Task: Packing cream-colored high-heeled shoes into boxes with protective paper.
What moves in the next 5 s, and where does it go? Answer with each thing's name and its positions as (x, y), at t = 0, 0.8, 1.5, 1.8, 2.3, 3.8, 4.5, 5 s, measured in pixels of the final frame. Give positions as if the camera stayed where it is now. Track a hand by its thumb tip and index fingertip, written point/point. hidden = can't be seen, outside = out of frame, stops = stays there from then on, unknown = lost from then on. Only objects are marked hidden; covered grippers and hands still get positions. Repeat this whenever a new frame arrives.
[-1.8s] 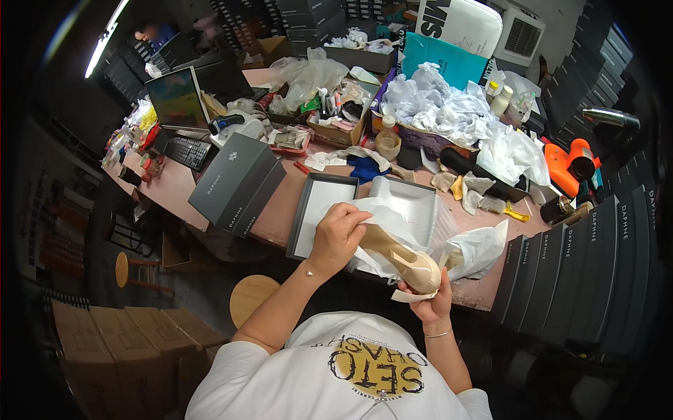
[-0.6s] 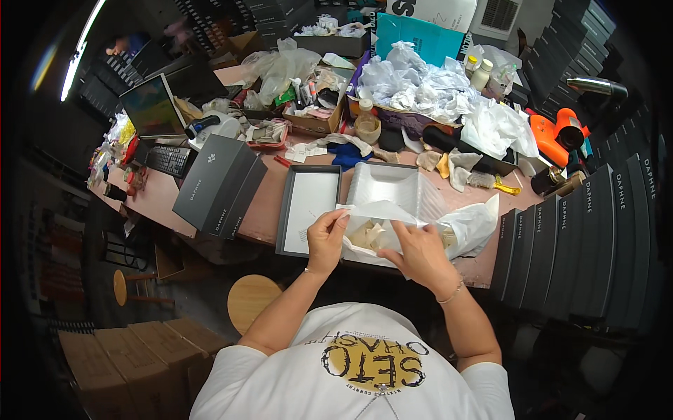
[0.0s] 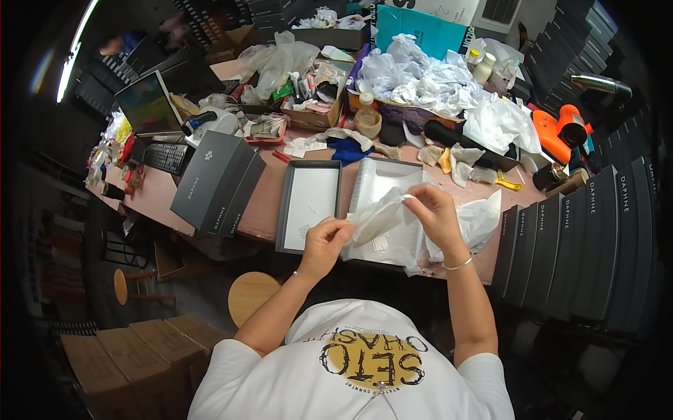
cream high-heeled shoe: (381, 220) (364, 224) (473, 237) (369, 207) (370, 208) (368, 208) (368, 208) hidden
white shoe bag: (383, 223) (364, 221) (479, 232) (368, 206) (374, 218) (373, 212) (373, 212) hidden
cream shoe wrapped in white bag: (473, 224) (473, 224) (473, 224) (473, 224) (473, 224) (468, 226) (396, 250) (383, 201)
left hand: (338, 222)/(349, 223) (342, 256)/(329, 238) (384, 197)/(385, 192) (356, 196)/(351, 188) (337, 249)/(343, 266) (389, 243)/(386, 211) (370, 272)/(380, 243) (395, 215)/(376, 206)
right hand: (403, 207)/(406, 203) (385, 249)/(380, 249) (458, 259)/(461, 243) (364, 238)/(375, 225) (378, 218)/(394, 203) (473, 229)/(476, 223) (414, 313)/(396, 299) (384, 242)/(393, 224)

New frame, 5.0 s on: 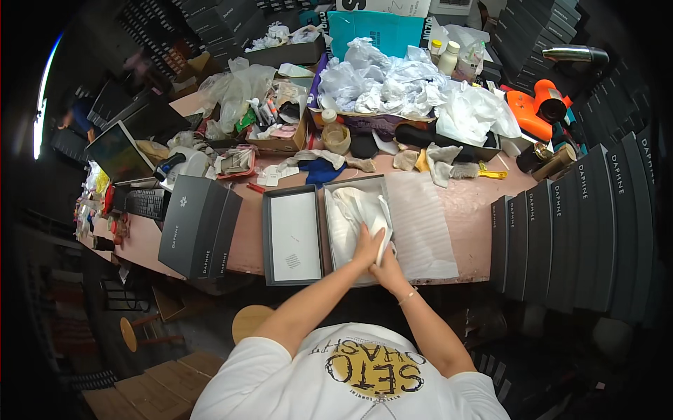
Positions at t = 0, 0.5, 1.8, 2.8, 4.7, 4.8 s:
gray shoebox lid: (293, 234) (294, 235) (356, 229) hidden hidden hidden
white foam liner sheet: (417, 225) (392, 215) hidden hidden hidden hidden
gray shoebox base: (210, 230) (210, 230) (210, 230) (210, 230) (374, 244) (377, 245)
left hand: (381, 229)/(361, 221) (321, 258)/(310, 251) (334, 256)/(339, 256) (271, 202)/(255, 171) (289, 248)/(285, 229) (297, 254)/(297, 235)
right hand: (374, 259)/(380, 240) (385, 251)/(393, 226) (379, 234)/(386, 226) (582, 344)/(599, 325) (389, 276)/(395, 255) (398, 275)/(403, 262)

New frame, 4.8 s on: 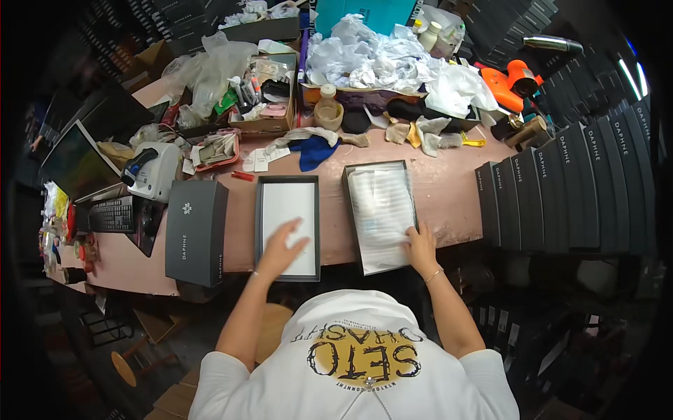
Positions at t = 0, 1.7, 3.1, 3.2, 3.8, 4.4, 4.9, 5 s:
gray shoebox base: (382, 217) (381, 214) (381, 214) (381, 214) (376, 212) (364, 211) stops
white foam liner sheet: (382, 212) (342, 234) (416, 198) (415, 200) (429, 202) (399, 199) (405, 199) (405, 199)
cream high-heeled shoe with bow: hidden (366, 209) hidden hidden hidden (438, 193) (444, 190) (444, 191)
white shoe bag: hidden (368, 209) hidden hidden (437, 167) (437, 167) (444, 190) (444, 191)
left hand: (307, 241)/(301, 221) (319, 239)/(323, 235) (332, 224)/(315, 209) (333, 226)/(315, 207) (354, 249)/(337, 221) (329, 221)/(330, 217) (356, 241)/(333, 204) (383, 250)/(359, 205)
right hand: (405, 243)/(409, 229) (380, 245)/(380, 234) (459, 230)/(452, 221) (458, 236)/(452, 227) (400, 216)/(410, 193) (385, 206)/(383, 203) (442, 214)/(444, 205) (436, 213)/(436, 205)

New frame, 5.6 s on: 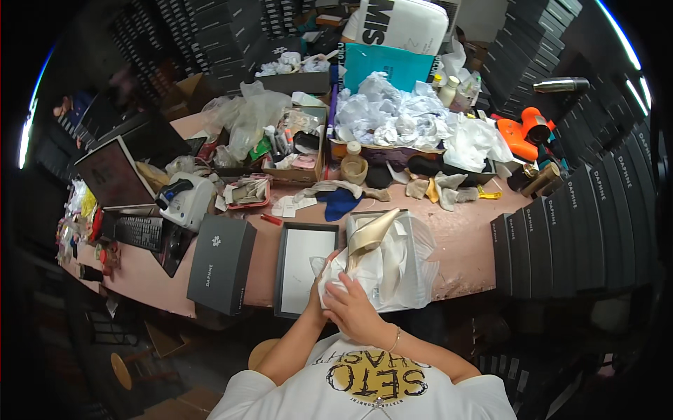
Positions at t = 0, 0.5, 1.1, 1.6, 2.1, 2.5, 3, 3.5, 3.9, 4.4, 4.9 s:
cream high-heeled shoe with bow: (363, 247) (382, 259) (363, 309) (364, 301) (362, 301) (356, 300) (354, 301) (350, 302) (354, 303) (346, 292) (370, 286)
white shoe bag: (339, 278) (312, 252) (322, 246) stops
translucent plastic toe insert: hidden hidden hidden (354, 282) (353, 287) (347, 287) hidden hidden hidden (374, 298) (449, 221)
white foam toe padding: hidden hidden hidden hidden hidden hidden hidden hidden hidden (337, 278) (368, 273)
left hand: (329, 263)/(342, 257) (258, 249)/(270, 244) (374, 265)/(392, 286) (338, 283)/(370, 284) (337, 285)/(362, 282) (329, 285)/(354, 283) (327, 283)/(355, 283) (321, 286)/(347, 284) (330, 287)/(353, 285) (321, 279)/(353, 283) (338, 272)/(359, 271)
right hand: (341, 308)/(333, 289) (396, 278)/(407, 258) (389, 274)/(396, 259) (362, 292)/(362, 280) (359, 295)/(357, 282) (356, 290)/(359, 284) (351, 284)/(352, 280) (348, 295)/(346, 289) (350, 296)/(349, 291) (376, 288)/(377, 282) (372, 293)/(374, 291)

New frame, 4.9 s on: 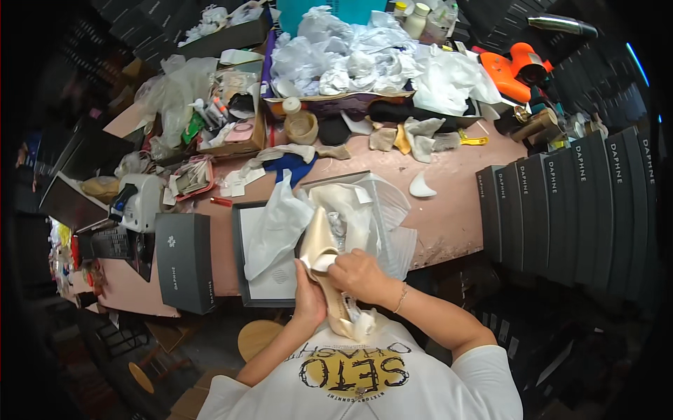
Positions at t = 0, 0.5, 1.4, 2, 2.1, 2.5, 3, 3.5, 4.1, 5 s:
cream high-heeled shoe with bow: (329, 276) (310, 276) (318, 284) (308, 303) (311, 303) (315, 311) (314, 290) (322, 292) (307, 287) (311, 283)
translucent plastic toe insert: (422, 187) (421, 179) hidden hidden hidden hidden hidden hidden hidden (290, 276)
white foam toe padding: (324, 261) hidden hidden (332, 246) (332, 246) (332, 246) (337, 243) (309, 286) (292, 277) hidden
left hand: (292, 260)/(319, 252) (277, 252)/(318, 256) (284, 274)/(311, 261) (271, 248)/(281, 246) (276, 251)/(286, 245) (283, 261)/(292, 254) (289, 270)/(325, 273) (316, 282)/(325, 272) (293, 274)/(317, 275) (289, 267)/(315, 263)
right hand: (333, 282)/(336, 279) (403, 193)/(417, 181) (287, 281)/(297, 266) (267, 299)/(276, 277) (280, 319)/(279, 286) (300, 311)/(297, 311) (347, 257)/(342, 247) (333, 286)/(330, 276) (339, 256)/(339, 246) (312, 277)/(314, 267)

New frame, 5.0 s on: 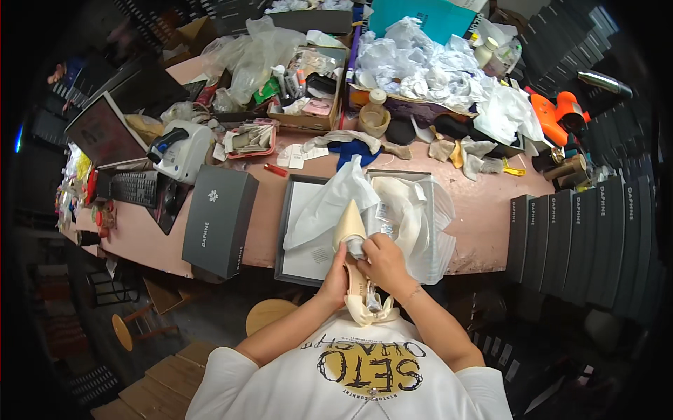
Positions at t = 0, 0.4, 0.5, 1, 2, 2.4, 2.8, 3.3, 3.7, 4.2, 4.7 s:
cream high-heeled shoe with bow: (356, 265) (362, 269) (360, 270) (303, 211) stops
cream high-heeled shoe with bow: (406, 213) (406, 213) (406, 213) (400, 209) (370, 219) (405, 196) (472, 191) (376, 268) (368, 269) (379, 263) (357, 258)
white shoe bag: (405, 215) (405, 215) (405, 215) (400, 213) (373, 220) (409, 193) (413, 199) (432, 213) stops
left hand: (339, 245)/(363, 247) (353, 254)/(372, 265) (353, 251)/(370, 260) (362, 234)/(357, 218) (359, 228)/(360, 212) (348, 142)/(362, 137) (390, 237)/(387, 232) (369, 229)/(392, 247) (344, 243)/(372, 248) (352, 241)/(379, 251) (330, 242)/(361, 249)
right hand: (361, 258)/(365, 248) (359, 249)/(377, 218) (353, 243)/(371, 213) (409, 220)/(417, 206) (387, 259)/(395, 238) (436, 235)/(448, 206) (474, 225)/(484, 213) (406, 247)/(410, 230) (373, 251)/(375, 249) (374, 247)/(380, 248) (367, 235)/(374, 233)

